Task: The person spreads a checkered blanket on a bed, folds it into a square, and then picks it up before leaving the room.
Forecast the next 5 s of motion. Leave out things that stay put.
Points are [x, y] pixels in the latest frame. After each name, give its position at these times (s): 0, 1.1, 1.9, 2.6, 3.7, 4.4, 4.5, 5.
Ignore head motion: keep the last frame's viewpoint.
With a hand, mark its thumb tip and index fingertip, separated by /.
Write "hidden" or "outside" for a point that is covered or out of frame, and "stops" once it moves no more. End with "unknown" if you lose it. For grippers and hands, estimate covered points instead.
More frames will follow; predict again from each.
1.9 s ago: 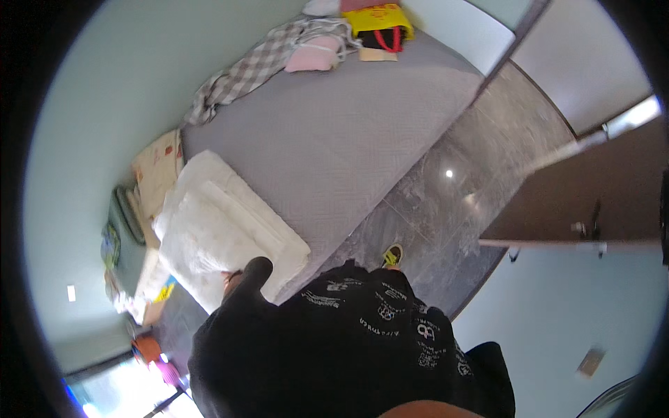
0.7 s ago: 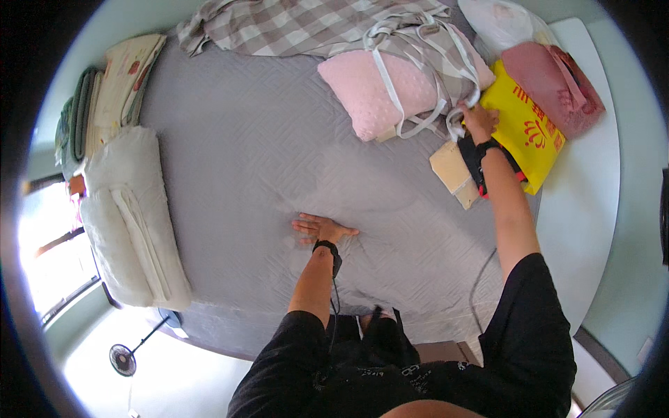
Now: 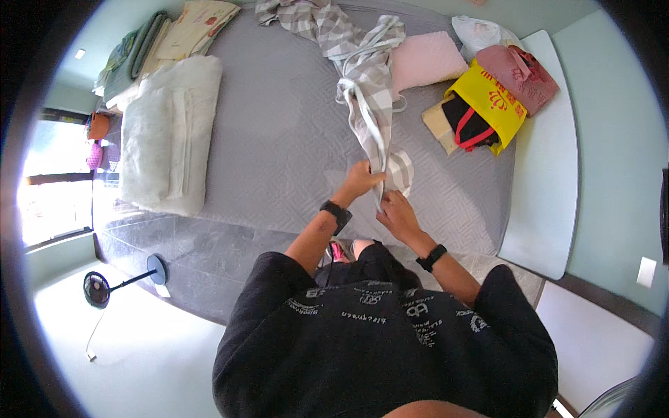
brown and white checkered blanket: [361, 78] [350, 185] [358, 187] [349, 183] [369, 170] [369, 172] [372, 159] [387, 170]
left hand: [386, 174]/[380, 172] [282, 277]/[289, 258] [275, 287]/[274, 285] [281, 289]/[276, 275] [209, 296]/[214, 291] [274, 245]/[278, 245] [299, 248]/[299, 252] [308, 230]/[310, 230]
right hand: [379, 211]/[385, 208] [494, 254]/[500, 249] [472, 229]/[448, 222] [452, 213]/[450, 207] [537, 172]/[533, 168] [542, 140]/[536, 134] [539, 154]/[534, 149] [530, 183]/[523, 174]

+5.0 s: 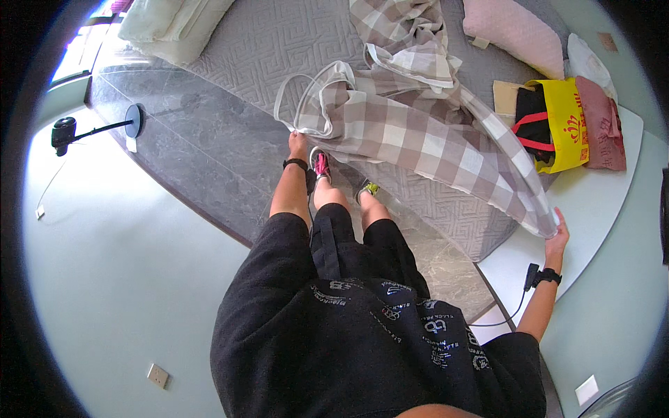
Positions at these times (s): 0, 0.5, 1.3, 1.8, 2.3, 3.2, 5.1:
brown and white checkered blanket: [423, 110] [414, 109] [404, 127] hidden hidden [442, 120] [497, 191]
left hand: [302, 129]/[305, 130] [269, 164]/[273, 163] [265, 193]/[264, 193] unknown
right hand: [558, 222]/[556, 209] [532, 225]/[536, 227] [474, 241]/[479, 231] unknown

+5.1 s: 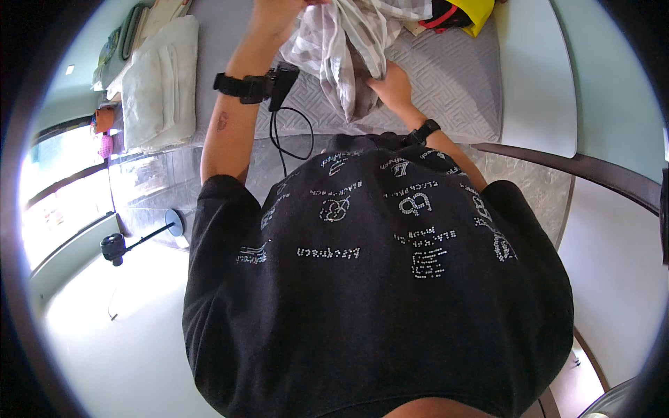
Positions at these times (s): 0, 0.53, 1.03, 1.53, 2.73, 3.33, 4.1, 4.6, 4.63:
brown and white checkered blanket: [350, 42] [309, 5] [305, 20] [300, 35] [321, 55] [343, 52] [336, 80] [339, 99] [336, 99]
left hand: outside [212, 17]/[215, 11] [235, 23]/[236, 20] [220, 23]/[217, 21] [275, 9]/[273, 2] [255, 81]/[257, 76] [309, 221]/[308, 214] [320, 218]/[320, 209] [322, 219]/[322, 209]
right hand: [373, 80]/[380, 71] [375, 46]/[373, 47] [320, 66]/[323, 60] [334, 75]/[337, 69] [349, 100]/[354, 84] [473, 117]/[478, 108] [440, 179]/[423, 169] [426, 193]/[418, 184] [419, 188]/[413, 179]

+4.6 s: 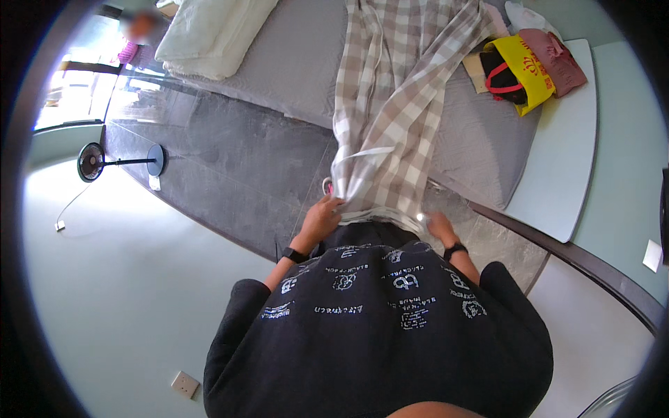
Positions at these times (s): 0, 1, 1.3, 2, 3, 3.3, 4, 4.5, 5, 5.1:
brown and white checkered blanket: [395, 104] [369, 88] [379, 95] [366, 81] [391, 97] [405, 135] [383, 129] [409, 148] [461, 145] [464, 136]
left hand: [336, 214]/[340, 204] [315, 223]/[318, 214] [310, 225]/[313, 212] [303, 224]/[300, 217] [372, 147]/[382, 146] [379, 147]/[394, 149] [308, 171]/[316, 168] [338, 242]/[334, 241] [459, 261]/[454, 257] [491, 273]/[486, 269]
right hand: [430, 219]/[426, 210] [288, 155]/[287, 150] [377, 130]/[395, 112] [340, 55]/[337, 53] [384, 162]/[402, 152] [392, 165]/[429, 159] [440, 214]/[444, 210] [457, 276]/[459, 276] [584, 169]/[583, 168] [608, 196]/[608, 195]

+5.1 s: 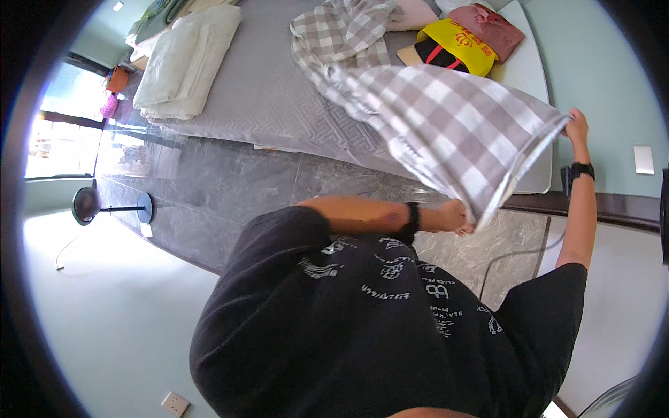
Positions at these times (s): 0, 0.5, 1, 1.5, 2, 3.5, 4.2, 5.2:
brown and white checkered blanket: [413, 110] [414, 92] [414, 92] [367, 36] [344, 45] [310, 62] [286, 67] [308, 81]
left hand: [475, 239]/[470, 237] [389, 183]/[386, 187] [301, 113]/[300, 117] [300, 106]/[297, 110] [298, 73]/[314, 82] [236, 87]/[232, 79] [205, 113]/[211, 106] [224, 130]/[226, 127]
right hand: [581, 127]/[581, 127] [515, 169]/[520, 166] [356, 68]/[363, 57] [321, 57]/[322, 53] [306, 96]/[308, 92] [371, 29]/[380, 19] [348, 67]/[346, 66] [414, 63]/[419, 45]

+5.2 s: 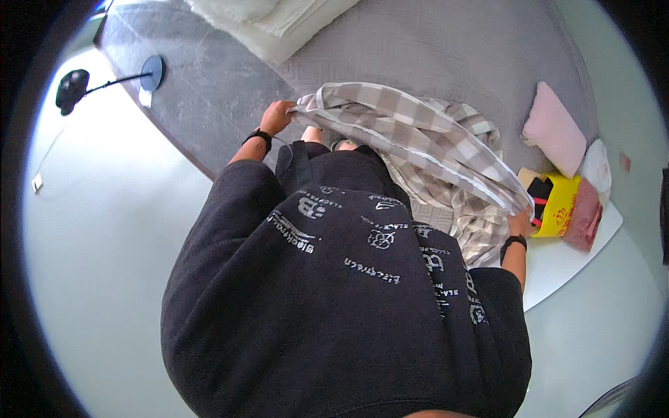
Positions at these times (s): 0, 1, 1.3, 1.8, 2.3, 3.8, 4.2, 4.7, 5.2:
brown and white checkered blanket: [429, 152] [424, 151] [424, 152] [426, 152] [428, 149] [360, 87] [341, 122] [358, 156] [354, 156]
left hand: [293, 112]/[296, 107] [326, 115]/[319, 114] [318, 122]/[312, 125] [326, 117]/[334, 118] [307, 137]/[308, 132] [242, 77]/[245, 72] [240, 74]/[263, 59] [287, 96]/[285, 101] [276, 47]/[286, 52]
right hand: [508, 215]/[528, 206] [549, 196]/[574, 206] [559, 195]/[579, 201] [563, 196]/[583, 197] [575, 190]/[586, 190] unknown

